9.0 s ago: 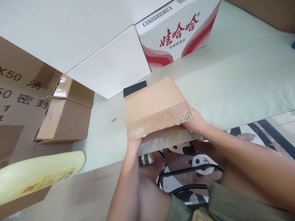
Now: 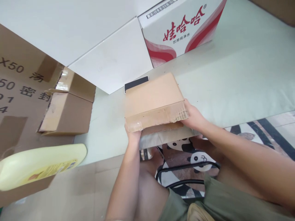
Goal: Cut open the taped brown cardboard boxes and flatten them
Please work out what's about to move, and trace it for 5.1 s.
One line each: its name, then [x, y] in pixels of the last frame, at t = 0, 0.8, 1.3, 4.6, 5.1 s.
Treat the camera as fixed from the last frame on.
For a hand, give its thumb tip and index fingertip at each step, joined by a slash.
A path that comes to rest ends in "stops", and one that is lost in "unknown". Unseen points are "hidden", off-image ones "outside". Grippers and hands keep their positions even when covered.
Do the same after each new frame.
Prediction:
left hand: [138, 117]/[136, 114] [141, 129]/[137, 122] unknown

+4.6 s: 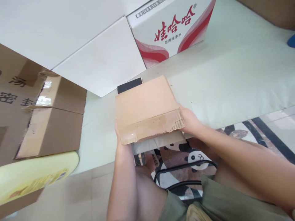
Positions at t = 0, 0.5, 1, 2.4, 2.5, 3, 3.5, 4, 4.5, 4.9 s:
small brown cardboard box: [148, 110] [148, 110] [149, 109] [139, 95] [146, 94] [142, 99] [139, 105] [151, 124] [155, 131] [157, 128]
white utility knife: hidden hidden hidden [160, 139] [159, 135] [158, 150] [195, 102] [199, 102] [203, 100] [201, 100]
right hand: [170, 120]/[170, 111] [170, 119]/[170, 112] [171, 119]/[170, 110] [159, 142]/[150, 138] [158, 140]/[149, 133] [162, 152]/[156, 153] [186, 95]/[185, 94] [189, 101]/[182, 96] [193, 99]/[189, 101] [188, 103]/[182, 104]

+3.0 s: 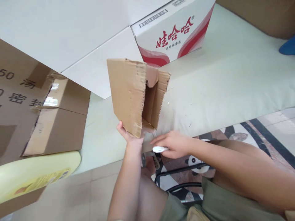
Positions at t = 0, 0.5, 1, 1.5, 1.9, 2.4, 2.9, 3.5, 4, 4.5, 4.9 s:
small brown cardboard box: [144, 101] [140, 106] [153, 124] [156, 131] [158, 128] [158, 129] [158, 128] stops
white utility knife: [159, 149] [194, 104] [197, 103] [201, 101] [199, 101] stops
right hand: [163, 151]/[157, 153] [186, 97]/[185, 96] [188, 102]/[181, 98] [191, 101]/[188, 103] [187, 104]/[181, 105] [187, 106]/[187, 110] [188, 106]/[190, 110] [188, 106]/[190, 110] [189, 106]/[190, 110] [189, 107]/[190, 111] [187, 106]/[191, 111]

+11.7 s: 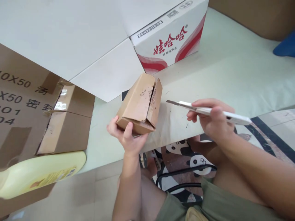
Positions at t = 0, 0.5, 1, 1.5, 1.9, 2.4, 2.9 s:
small brown cardboard box: [141, 104] [143, 105] [145, 105] [146, 105] [148, 104] [150, 104] [153, 105]
white utility knife: [210, 112] [198, 113] [193, 119] [189, 127] [187, 127] [184, 136] [184, 139]
left hand: [147, 126]/[132, 122] [151, 127]/[140, 127] [154, 127]/[144, 128] [155, 127]/[145, 129] [156, 128]/[144, 131] [155, 126]/[141, 130] [158, 128]/[147, 132]
right hand: [215, 108]/[193, 109] [185, 111]/[187, 113] [178, 116]/[176, 118] [173, 123]/[175, 125] [171, 124]/[172, 125] [168, 132]/[169, 132] [168, 134]/[170, 135]

